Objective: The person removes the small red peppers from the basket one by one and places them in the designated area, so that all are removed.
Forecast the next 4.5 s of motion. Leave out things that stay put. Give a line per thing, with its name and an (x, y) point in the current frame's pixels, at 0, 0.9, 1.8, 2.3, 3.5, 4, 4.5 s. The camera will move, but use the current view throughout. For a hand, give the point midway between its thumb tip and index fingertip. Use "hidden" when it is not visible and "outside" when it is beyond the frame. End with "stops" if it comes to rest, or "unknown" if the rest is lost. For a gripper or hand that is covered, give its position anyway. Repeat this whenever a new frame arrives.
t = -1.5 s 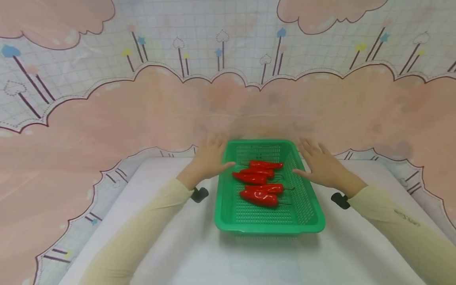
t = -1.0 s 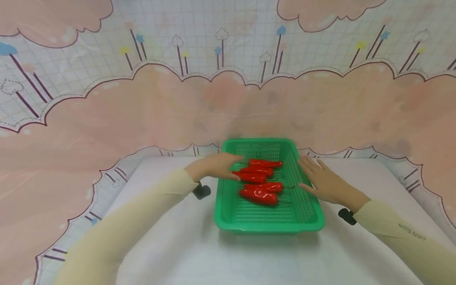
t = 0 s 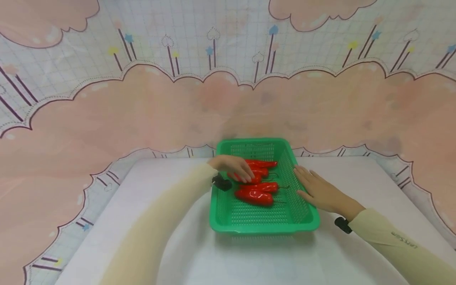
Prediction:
left hand: (247, 178) (250, 186) (248, 195) (246, 200) (246, 203) stops

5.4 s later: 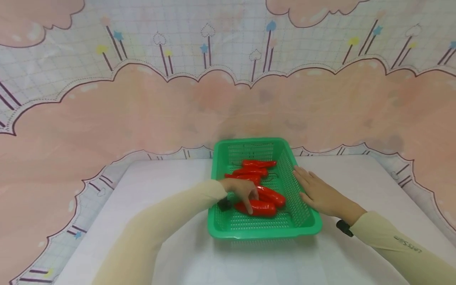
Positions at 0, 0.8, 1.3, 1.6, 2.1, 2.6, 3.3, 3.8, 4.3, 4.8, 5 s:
red pepper: (256, 207) (256, 207) (256, 205) (256, 203) (255, 193) (250, 180) (234, 164) (217, 158) (199, 159) (177, 161) (170, 161)
left hand: (250, 208) (249, 206) (250, 203) (251, 201) (249, 193) (244, 180) (227, 165) (210, 158) (193, 159) (169, 160) (162, 161)

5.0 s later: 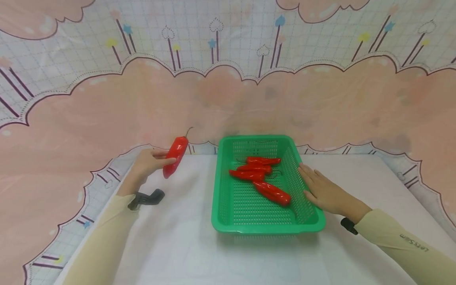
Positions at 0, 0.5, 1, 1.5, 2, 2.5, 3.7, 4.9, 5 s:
red pepper: (175, 156) (162, 158) (154, 163) (153, 169) (154, 174) (155, 178) stops
left hand: (168, 156) (154, 159) (146, 163) (145, 169) (147, 175) (148, 180) stops

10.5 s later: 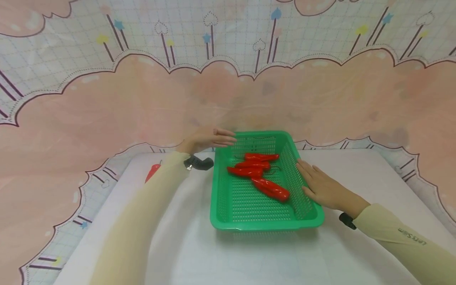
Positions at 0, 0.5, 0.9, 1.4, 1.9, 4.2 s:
left hand: (228, 138) (238, 147) (243, 154) (247, 160) (247, 163) unknown

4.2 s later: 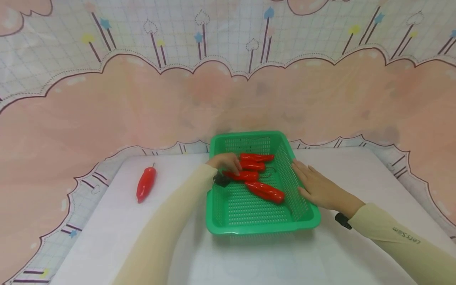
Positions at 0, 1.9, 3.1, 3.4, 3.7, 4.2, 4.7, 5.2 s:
red pepper: hidden (244, 181) (244, 180) (245, 179) (247, 175) (250, 168) (248, 155) (247, 152)

